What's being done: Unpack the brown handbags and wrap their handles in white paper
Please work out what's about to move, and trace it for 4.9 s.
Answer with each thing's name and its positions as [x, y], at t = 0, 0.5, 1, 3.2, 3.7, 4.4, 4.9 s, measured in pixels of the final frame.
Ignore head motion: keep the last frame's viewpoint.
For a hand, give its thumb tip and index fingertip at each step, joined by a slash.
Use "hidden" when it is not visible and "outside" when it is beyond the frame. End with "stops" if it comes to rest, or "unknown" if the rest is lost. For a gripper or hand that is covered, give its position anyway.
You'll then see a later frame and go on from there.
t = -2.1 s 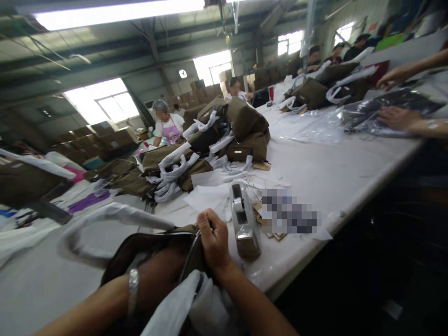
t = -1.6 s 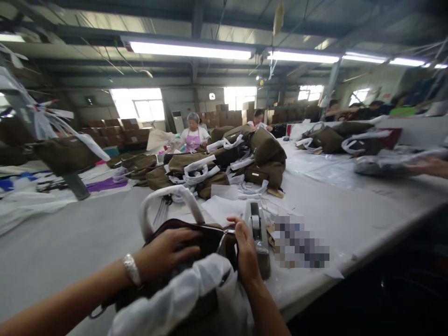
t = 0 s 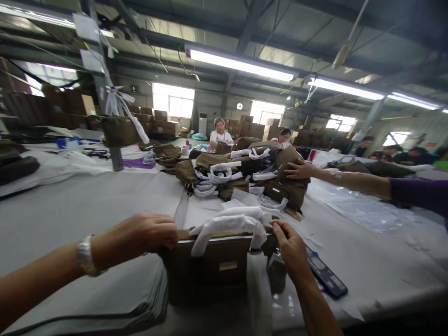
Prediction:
brown handbag with white-wrapped handles: [214, 266] [211, 272] [213, 282] [192, 243] [211, 256] [210, 252] [205, 260]
white paper strip with round tab: hidden hidden hidden [248, 211] [257, 226] [243, 215] [232, 197]
left hand: [173, 239]/[173, 251] [175, 240]/[181, 212] [226, 234]/[220, 246] [208, 168]/[194, 153] [252, 209]/[237, 179] [243, 202]/[231, 177] [229, 189]/[222, 187]
right hand: [273, 224]/[269, 225] [275, 246]/[276, 231] [256, 233]/[248, 245] [251, 202]/[247, 200] [258, 212]/[251, 215] [246, 222]/[235, 228] [234, 204]/[225, 210]

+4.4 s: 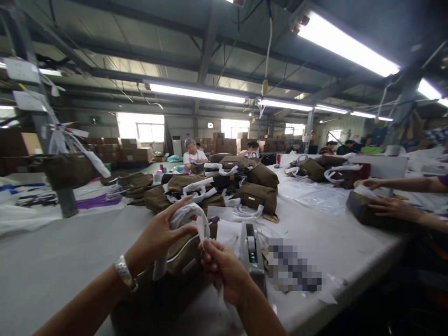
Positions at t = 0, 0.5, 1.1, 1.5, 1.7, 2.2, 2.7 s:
brown handbag with white-wrapped handles: [168, 285] [162, 296] [154, 306] [154, 304] [154, 305] [151, 308] [156, 306]
white paper strip with round tab: [203, 233] [190, 217] [193, 219] [185, 215] [184, 214] [185, 214] [181, 215]
left hand: [198, 221]/[190, 198] [185, 210]/[182, 209] [189, 212]/[187, 207] [181, 210]/[182, 202] [181, 216]/[183, 206] [187, 213]/[183, 193] [170, 208]/[165, 187]
right hand: [205, 239]/[198, 249] [190, 225]/[185, 233] [196, 231]/[192, 220] [188, 223]/[189, 235] [185, 223]/[183, 229] [185, 215]/[188, 213] [200, 230]/[189, 227]

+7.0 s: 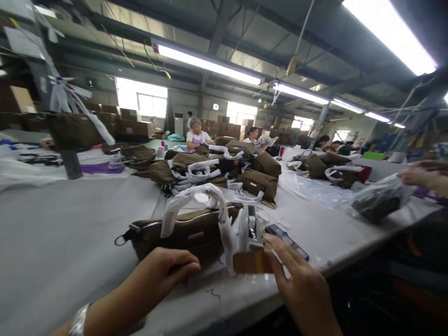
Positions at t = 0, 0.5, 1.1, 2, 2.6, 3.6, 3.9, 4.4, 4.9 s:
brown handbag with white-wrapped handles: [186, 238] [186, 238] [178, 245] [180, 245] [186, 246] [181, 244] [181, 245] [181, 241] [181, 241]
brown cardboard hang tag: [252, 262] [221, 300] hidden hidden hidden hidden hidden [191, 259] [178, 260]
left hand: [202, 266]/[198, 280] [169, 233]/[168, 236] [154, 227]/[149, 221] [134, 235]/[152, 230] [160, 230]/[168, 223] [153, 227]/[161, 218] [141, 237]/[142, 233] [162, 243]/[161, 244] [164, 250]/[164, 248]
right hand: [268, 252]/[263, 238] [213, 249]/[207, 256] [181, 222]/[176, 234] [184, 227]/[176, 225] [179, 235]/[167, 242] [179, 239]/[168, 232] [196, 248]/[191, 234] [198, 258]/[193, 253] [178, 260]/[178, 253]

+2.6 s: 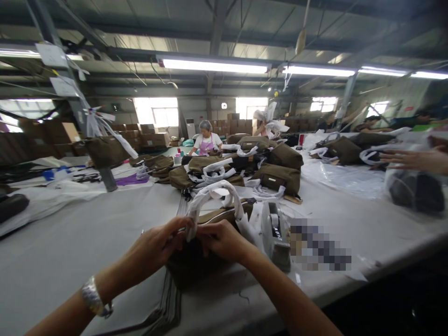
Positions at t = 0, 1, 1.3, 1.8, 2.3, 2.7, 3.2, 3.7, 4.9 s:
brown cardboard hang tag: hidden hidden hidden [213, 263] [201, 263] stops
left hand: [182, 235]/[188, 227] [174, 232]/[181, 223] [164, 242]/[166, 237] [183, 247]/[183, 248] [187, 253]/[187, 251] [189, 255]/[190, 253] [192, 255]/[192, 253] [191, 256]/[195, 255] [194, 261]/[200, 265]
right hand: [199, 238]/[189, 245] [200, 243]/[189, 236] [218, 251]/[211, 237] [219, 261]/[214, 256] [202, 263]/[201, 256] [203, 262]/[203, 261] [202, 263]/[203, 259] [206, 256]/[203, 259] [201, 258]/[204, 254]

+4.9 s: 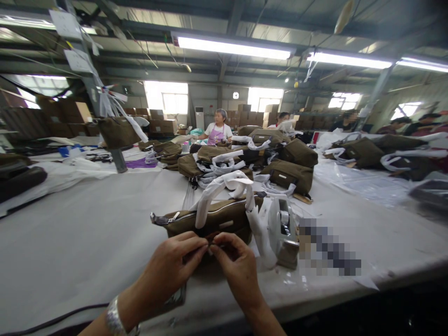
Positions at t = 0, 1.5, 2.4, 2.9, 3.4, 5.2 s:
brown handbag with white-wrapped handles: [210, 230] [210, 230] [207, 255] [274, 239] [340, 194] [340, 194]
white paper strip with round tab: [230, 183] [230, 183] [275, 206] hidden hidden hidden
left hand: [204, 249]/[209, 253] [202, 247]/[209, 244] [186, 230]/[194, 231] unknown
right hand: [211, 247]/[214, 243] [217, 245]/[215, 242] [220, 252]/[236, 216] [311, 123]/[295, 157] [272, 166]/[278, 167] [236, 137]/[238, 142]

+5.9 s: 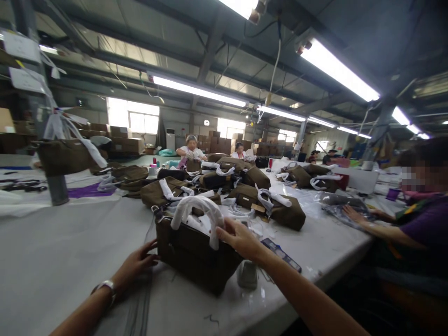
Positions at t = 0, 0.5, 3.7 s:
brown handbag with white-wrapped handles: [198, 254] [189, 261] [185, 278]
left hand: [160, 252]/[162, 239] [171, 246]/[162, 221] unknown
right hand: [214, 231]/[211, 225] [203, 221]/[196, 227] [207, 276]/[200, 283]

